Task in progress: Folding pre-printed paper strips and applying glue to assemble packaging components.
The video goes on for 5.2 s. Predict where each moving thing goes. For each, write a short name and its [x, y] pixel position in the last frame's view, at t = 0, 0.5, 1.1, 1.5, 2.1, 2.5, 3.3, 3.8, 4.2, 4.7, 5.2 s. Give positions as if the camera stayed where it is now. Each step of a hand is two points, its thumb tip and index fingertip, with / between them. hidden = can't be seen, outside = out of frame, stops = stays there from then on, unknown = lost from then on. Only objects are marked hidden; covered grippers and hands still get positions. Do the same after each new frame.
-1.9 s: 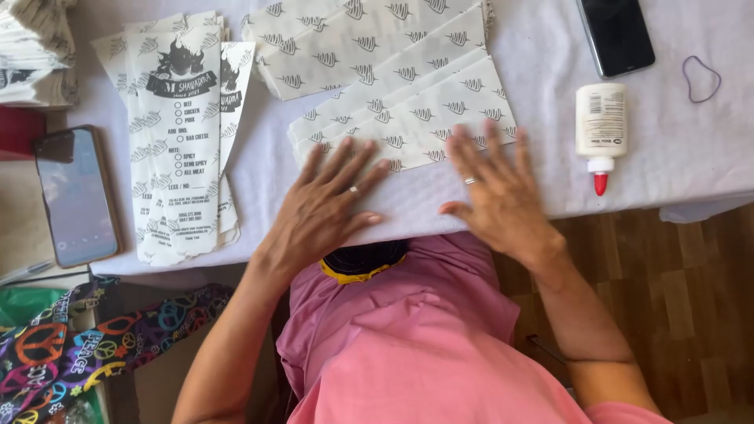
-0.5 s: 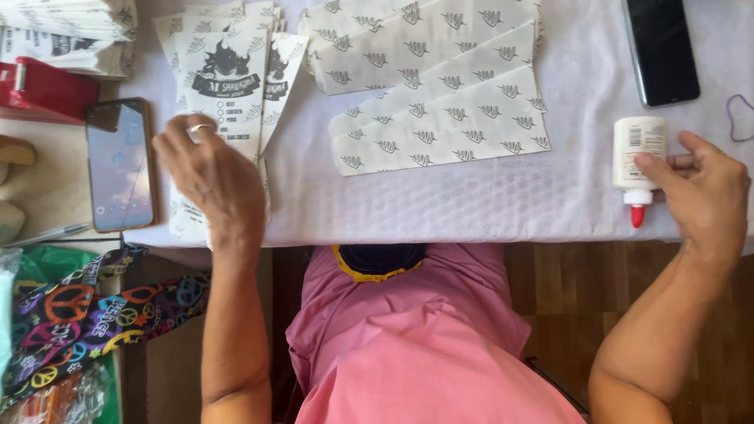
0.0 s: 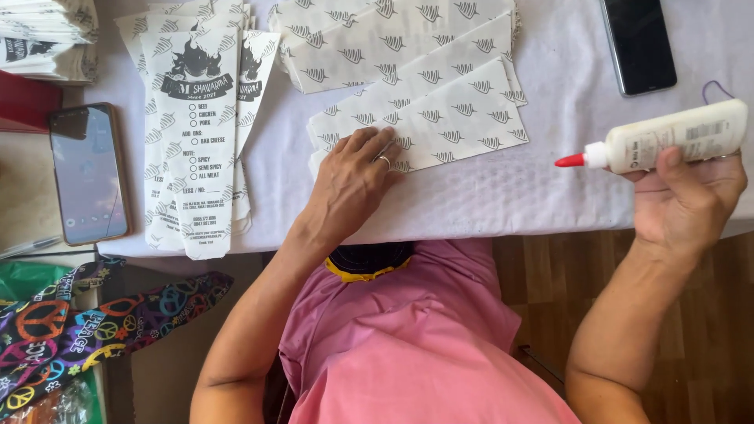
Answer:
white glue bottle with red nozzle: [669, 138] [547, 137] [619, 123] [581, 126] [409, 158] [392, 155] [619, 152] [619, 152] [619, 152] [605, 151] [603, 139]
printed paper shawarma wrapper: [424, 130] [424, 133] [426, 132] [423, 137] [410, 133] [412, 131] [433, 131] [423, 191] [222, 124] [203, 136] [203, 136]
printed paper shawarma wrapper: [412, 86] [412, 86] [412, 86] [412, 86] [412, 86] [412, 86] [412, 86] [412, 86] [419, 115] [423, 116] [419, 131]
left hand: [398, 172]/[396, 146] [386, 151]/[365, 162] [378, 132]/[371, 138] [378, 132]/[370, 138] [377, 125]/[370, 128] [379, 131]/[367, 134] [406, 216]/[415, 170] [407, 247]/[402, 215] [188, 154]/[161, 163] [383, 159]/[377, 123] [397, 177]/[397, 148]
right hand: [664, 147]/[694, 121] [538, 150]/[581, 135] [609, 127]/[651, 126] [576, 131]/[614, 128] [409, 168]/[442, 148] [401, 170]/[428, 135] [424, 221]/[434, 153] [535, 152]/[546, 122] [464, 166]/[455, 130] [594, 149]/[646, 117] [603, 145]/[639, 134]

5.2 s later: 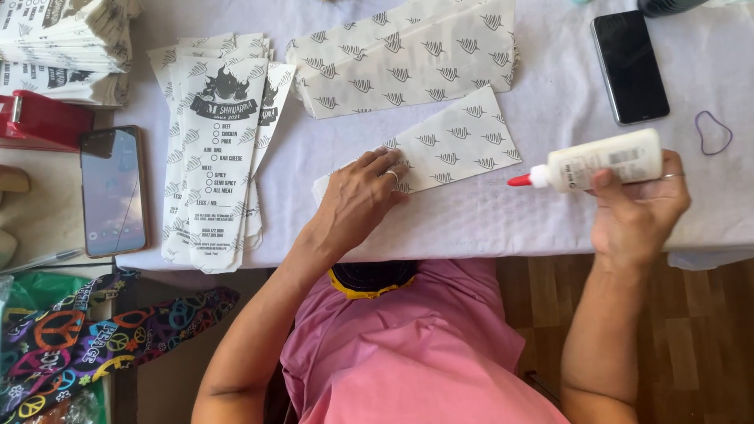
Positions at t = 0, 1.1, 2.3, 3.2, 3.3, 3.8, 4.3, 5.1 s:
white glue bottle with red nozzle: [598, 163] [581, 145] [584, 139] [586, 150] [586, 150] [586, 150] [586, 150] [627, 157]
printed paper shawarma wrapper: [424, 153] [424, 154] [431, 153] [420, 157] [411, 175] [253, 146] [233, 150] [233, 150]
printed paper shawarma wrapper: hidden hidden hidden hidden [410, 74] [424, 94] [426, 170] [422, 163]
left hand: [403, 196]/[403, 168] [387, 153]/[382, 159] [405, 225]/[415, 178] [404, 245]/[413, 192] [407, 267]/[400, 207] [217, 162]/[208, 163] [415, 207]/[406, 181] [408, 188]/[405, 178]
right hand: [600, 169]/[634, 158] [577, 146]/[619, 141] [598, 126]/[613, 123] [500, 189]/[525, 144] [512, 155]/[542, 121] [507, 102]/[524, 89] [584, 129]/[584, 121] [617, 165]/[649, 140]

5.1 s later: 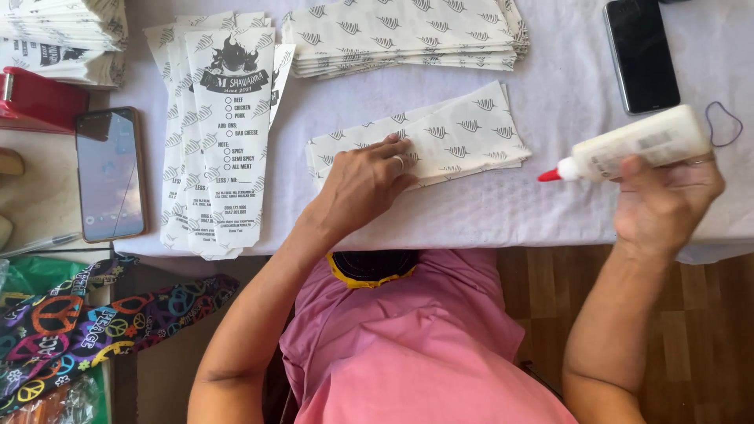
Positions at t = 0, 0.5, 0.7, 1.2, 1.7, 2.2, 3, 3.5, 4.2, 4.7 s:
white glue bottle with red nozzle: [639, 146] [542, 147] [617, 140] [560, 148] [414, 175] [578, 138] [606, 151] [606, 151] [615, 152] [627, 152]
printed paper shawarma wrapper: [426, 151] [429, 153] [430, 153] [427, 152] [424, 148] [424, 151] [420, 154] [419, 179] [211, 140] [208, 142]
printed paper shawarma wrapper: [401, 125] [401, 125] [401, 125] [401, 125] [401, 125] [401, 125] [401, 125] [401, 125] [401, 125] [419, 143]
left hand: [413, 176]/[410, 165] [403, 148]/[392, 146] [404, 149]/[392, 149] [403, 145]/[392, 150] [403, 141]/[392, 145] [412, 207]/[427, 165] [355, 249]/[356, 188] [403, 235]/[436, 204] [206, 153]/[210, 135] [398, 174]/[394, 154]
right hand: [627, 155]/[661, 129] [533, 158]/[567, 145] [608, 145]/[645, 141] [553, 155]/[586, 148] [412, 186]/[443, 168] [590, 133]/[624, 125] [500, 209]/[511, 148] [497, 207]/[524, 140] [609, 150]/[628, 140] [624, 160]/[642, 145]

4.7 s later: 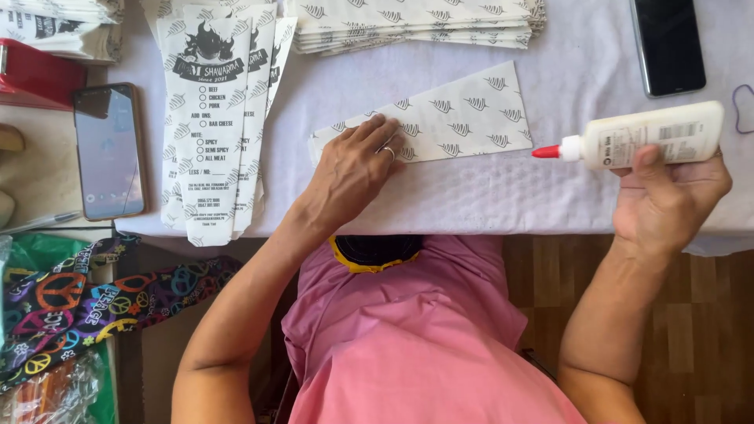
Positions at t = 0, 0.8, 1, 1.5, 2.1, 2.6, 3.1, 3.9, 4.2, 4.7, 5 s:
white glue bottle with red nozzle: [647, 137] [554, 139] [530, 141] [624, 135] [466, 142] [405, 141] [619, 127] stops
printed paper shawarma wrapper: [426, 124] [419, 126] [420, 126] [425, 125] [405, 127] [397, 124] [413, 125] stops
left hand: [404, 157]/[400, 137] [395, 140]/[376, 137] [392, 127]/[386, 126] [394, 126]/[383, 121] [391, 114]/[379, 118] [387, 115]/[376, 123] [394, 161]/[393, 157] [370, 160]/[373, 166] [355, 161]/[361, 161] [373, 182]/[382, 164] [386, 168]/[378, 166]
right hand: [644, 144]/[664, 130] [548, 149]/[582, 141] [524, 148]/[557, 141] [618, 135]/[649, 138] [462, 150]/[491, 140] [409, 153]/[429, 136] [633, 105]/[660, 79] [497, 144]/[495, 148] [499, 142]/[496, 144] [437, 143]/[434, 117] [453, 149]/[450, 83]

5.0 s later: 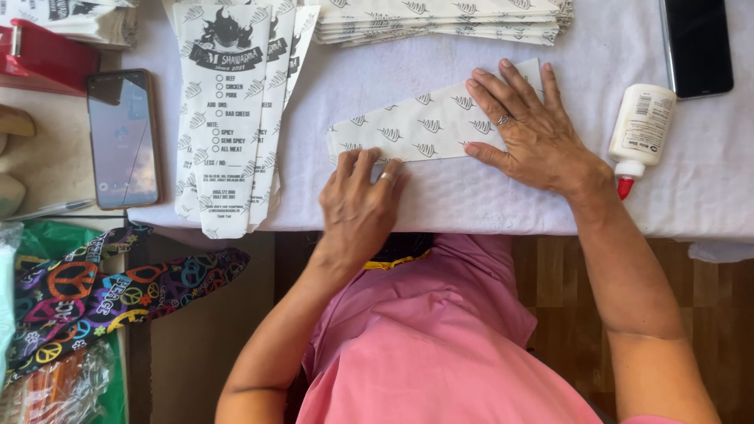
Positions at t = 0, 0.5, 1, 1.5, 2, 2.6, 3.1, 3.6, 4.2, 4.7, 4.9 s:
white glue bottle with red nozzle: [641, 131] [641, 131] [641, 131] [641, 131] [644, 143] [637, 143] [587, 143] [670, 144] [574, 147] [419, 144] [483, 124]
printed paper shawarma wrapper: [438, 122] [437, 125] [449, 167] [233, 93] [238, 104] stops
printed paper shawarma wrapper: hidden hidden outside [473, 118] [474, 124] [471, 114] [474, 124] [476, 125] [468, 124] [459, 108] [459, 114]
left hand: [403, 166]/[394, 164] [429, 191]/[359, 121] [420, 208]/[456, 167] [203, 104]/[197, 103] [429, 161]/[435, 122] [412, 137]/[392, 161] [419, 128]/[408, 128] [418, 123]/[406, 126] [417, 121]/[404, 122] [411, 109]/[397, 118] [409, 136]/[406, 124]
right hand: [470, 149]/[470, 81] [466, 154]/[477, 76] [463, 32]/outside [476, 162]/[476, 124] [630, 144]/[649, 125] [624, 155]/[663, 145] [572, 154]/[619, 148] [655, 148]/[698, 156] [563, 155]/[601, 147] [411, 156]/[446, 142] [481, 138]/[507, 122]

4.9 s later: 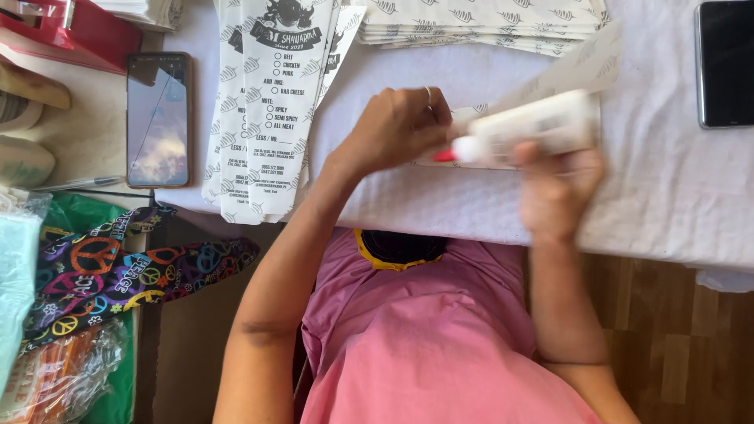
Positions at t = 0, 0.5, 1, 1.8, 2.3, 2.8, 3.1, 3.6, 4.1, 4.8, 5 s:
white glue bottle with red nozzle: [524, 130] [685, 153] stops
printed paper shawarma wrapper: [501, 118] [501, 126] [502, 124] [505, 122] [501, 127] [496, 125] [494, 125] [501, 128] [501, 126] [470, 212] [368, 81]
left hand: [447, 136]/[444, 124] [449, 147]/[443, 154] [443, 148]/[450, 146] [450, 172]/[452, 151] [468, 174]/[475, 153] [475, 141]/[480, 137] [404, 147]/[383, 108] [470, 183]/[460, 133] [477, 199]/[463, 133] [422, 221]/[457, 206] [303, 118]/[289, 92]
right hand: [519, 143]/[547, 130] [708, 139]/[732, 116] [576, 160]/[571, 162] [548, 187]/[548, 157] [533, 164]/[545, 91] [535, 158]/[543, 88] [534, 163]/[546, 85] [485, 189]/[492, 100] [513, 231]/[538, 144] [542, 45]/[543, 7] [542, 33]/[517, 26]

